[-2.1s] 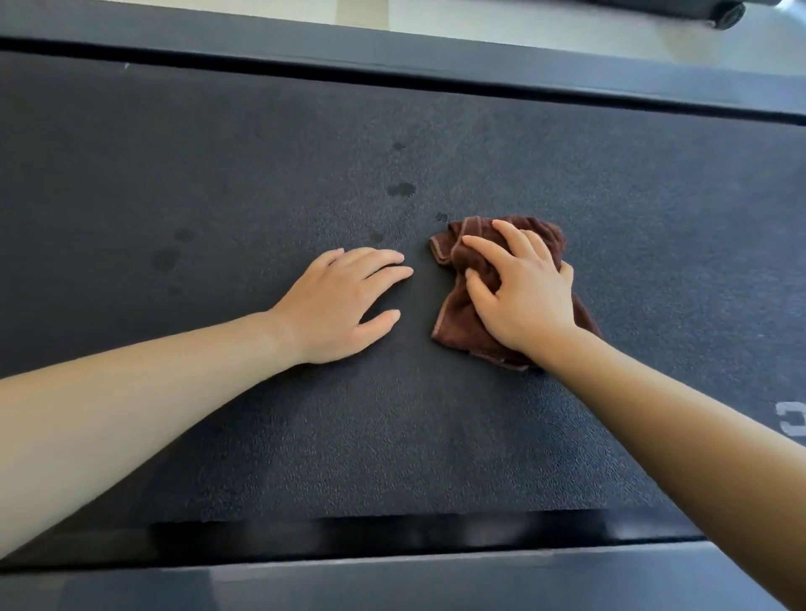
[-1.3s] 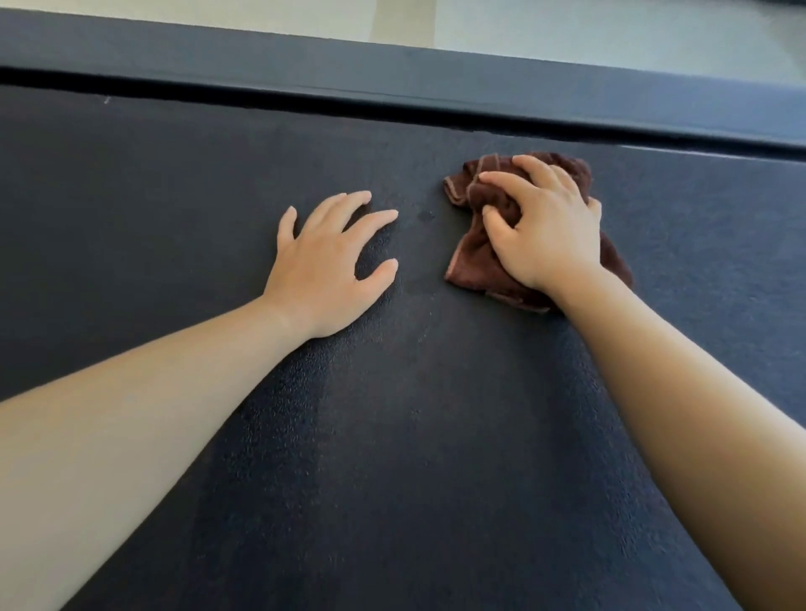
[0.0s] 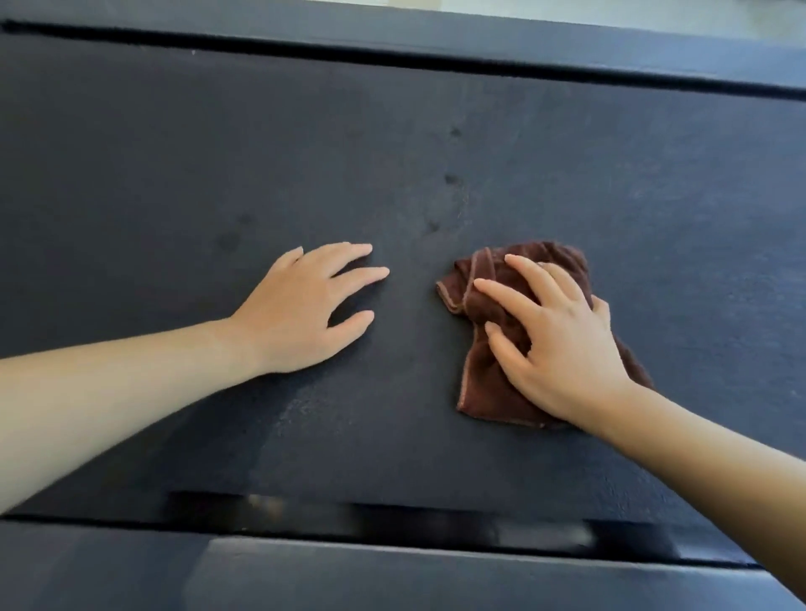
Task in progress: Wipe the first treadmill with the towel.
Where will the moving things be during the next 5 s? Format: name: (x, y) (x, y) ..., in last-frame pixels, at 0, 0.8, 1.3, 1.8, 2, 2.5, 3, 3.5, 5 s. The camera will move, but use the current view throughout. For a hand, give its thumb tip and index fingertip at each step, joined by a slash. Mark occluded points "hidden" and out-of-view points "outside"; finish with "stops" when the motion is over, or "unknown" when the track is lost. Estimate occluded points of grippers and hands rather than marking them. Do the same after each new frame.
brown towel: (535, 334) (499, 362) (479, 229) (478, 188) (481, 141) (480, 121) (388, 300) (326, 308) (395, 160)
left hand: (369, 315)/(385, 272) (365, 373)/(375, 305) (373, 195)/(378, 149) (382, 151)/(389, 125) (383, 151)/(390, 125) (381, 152)/(390, 125) (282, 251)/(309, 228) (151, 384)/(207, 333) (303, 142)/(303, 108)
right hand: (486, 324)/(477, 283) (451, 354)/(439, 310) (439, 205)/(440, 176) (445, 166)/(450, 143) (452, 115)/(457, 97) (450, 100)/(455, 80) (350, 278)/(356, 243) (286, 290)/(290, 254) (364, 129)/(375, 110)

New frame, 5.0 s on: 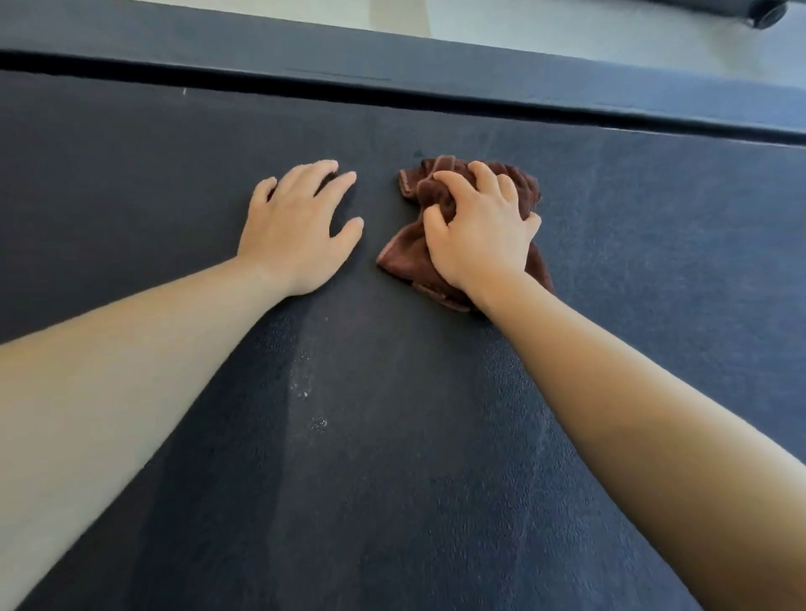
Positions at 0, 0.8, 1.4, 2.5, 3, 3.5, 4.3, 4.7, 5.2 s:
brown towel: (467, 234) (469, 196) (415, 211) (428, 519) (377, 488) (331, 452) (312, 185) (309, 169) (221, 270)
left hand: (354, 215)/(346, 170) (352, 217)/(349, 173) (308, 211)/(306, 163) (223, 422)/(231, 342) (187, 500)/(204, 414) (132, 434)/(145, 353) (159, 254)/(162, 195) (161, 254)/(159, 193) (66, 216)/(86, 166)
right hand: (433, 201)/(437, 173) (435, 178)/(436, 149) (373, 187)/(377, 158) (364, 513)/(358, 433) (311, 473)/(309, 403) (264, 439)/(263, 376) (265, 158)/(276, 131) (263, 150)/(271, 119) (170, 241)/(184, 200)

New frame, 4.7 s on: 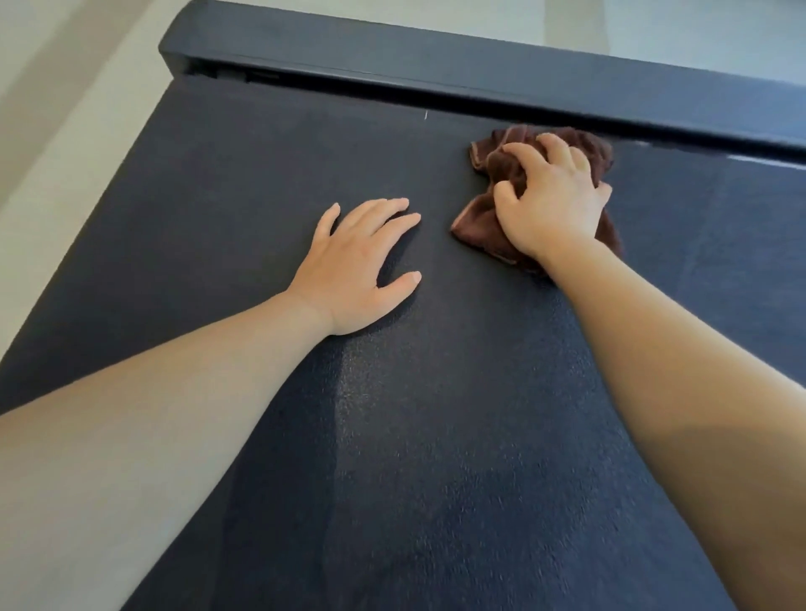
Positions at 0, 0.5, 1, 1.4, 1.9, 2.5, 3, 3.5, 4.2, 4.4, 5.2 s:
brown towel: (539, 199) (465, 292) (470, 175) (435, 231) (387, 305) outside (285, 585) (248, 416) (325, 246) (349, 199) (350, 199)
left hand: (416, 271)/(414, 213) (341, 226)/(355, 182) (314, 201)/(325, 153) (317, 198)/(326, 153) (281, 252)/(299, 201) (214, 429)/(225, 350) (152, 431)/(196, 365) (164, 310)/(186, 251) (219, 219)/(243, 172) stops
right hand: (503, 179)/(509, 147) (428, 261)/(439, 223) (441, 137)/(457, 116) (401, 203)/(424, 171) (348, 269)/(375, 232) outside/(271, 534) (223, 540)/(255, 466) (196, 377)/(220, 326) (288, 210)/(312, 179) (314, 165)/(335, 138) (314, 174)/(337, 143)

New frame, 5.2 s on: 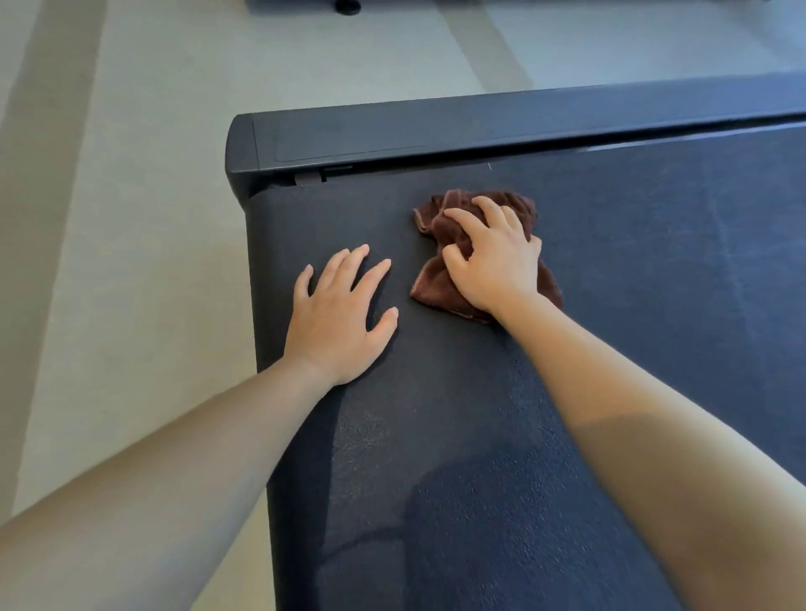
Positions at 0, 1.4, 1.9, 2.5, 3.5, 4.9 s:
brown towel: (482, 254) (356, 257) (349, 266) (350, 410) (389, 463) outside
left hand: (392, 306)/(385, 259) (287, 336)/(268, 271) (285, 352)/(265, 294) (217, 401)/(212, 354) (232, 366)/(245, 327) (265, 451)/(277, 395)
right hand: (447, 243)/(447, 211) (315, 240)/(311, 209) (309, 256)/(303, 223) (296, 396)/(286, 352) (348, 447)/(353, 387) (329, 606)/(346, 530)

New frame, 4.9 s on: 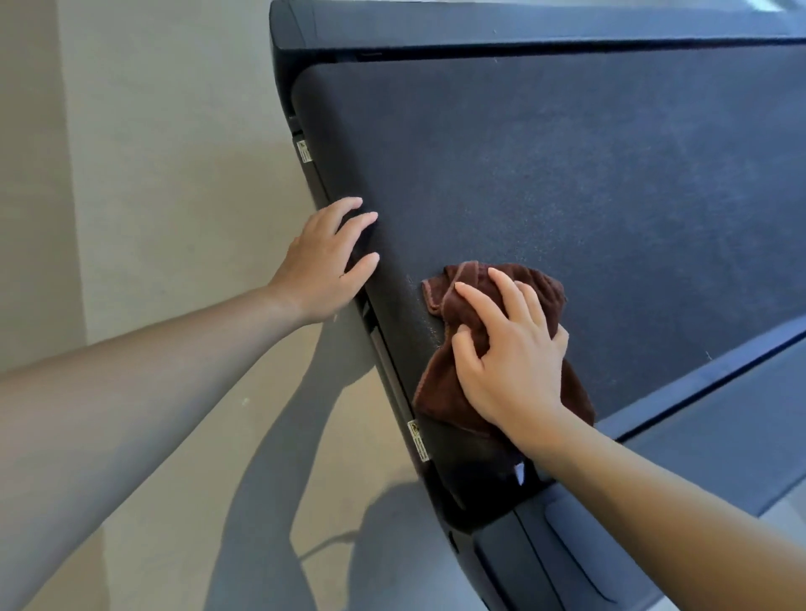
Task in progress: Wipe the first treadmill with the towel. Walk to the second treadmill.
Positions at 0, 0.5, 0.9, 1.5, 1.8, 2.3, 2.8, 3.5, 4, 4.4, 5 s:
brown towel: (497, 350) (494, 369) (604, 363) (586, 343) (545, 307) (488, 346) hidden hidden hidden hidden hidden
left hand: (370, 251)/(369, 213) (365, 225)/(362, 193) (493, 268)/(500, 231) (483, 273)/(485, 236) (438, 306)/(442, 265) (345, 294)/(353, 233) unknown
right hand: (458, 323)/(456, 282) (447, 357)/(440, 312) (570, 343)/(581, 299) (538, 324)/(563, 274) (507, 299)/(504, 255) (460, 304)/(439, 267) unknown

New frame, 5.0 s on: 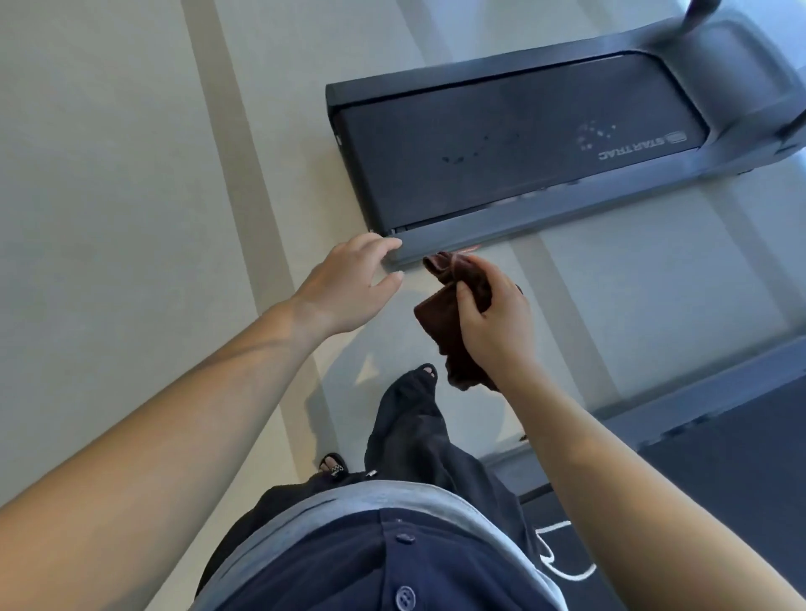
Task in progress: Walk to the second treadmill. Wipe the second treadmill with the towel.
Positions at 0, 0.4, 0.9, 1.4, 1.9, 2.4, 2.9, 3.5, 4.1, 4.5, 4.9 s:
brown towel: (460, 316) (483, 180) (464, 96) (428, 134) (415, 167) (408, 163) (398, 158) (383, 158) (364, 127) stops
left hand: (398, 268)/(398, 236) (423, 150)/(418, 134) (415, 74)/(412, 67) (394, 130)/(390, 126) (384, 168)/(380, 159) (380, 164)/(378, 156) (367, 160)/(364, 148) (354, 152)/(346, 140) (344, 141)/(341, 131) (342, 144)/(338, 137) (345, 147)/(338, 139)
right hand: (464, 285)/(464, 255) (483, 154)/(478, 131) (464, 75)/(461, 62) (424, 120)/(420, 114) (405, 164)/(403, 155) (398, 161)/(396, 151) (385, 153)/(384, 143) (370, 154)/(368, 143) (352, 122)/(351, 113) stops

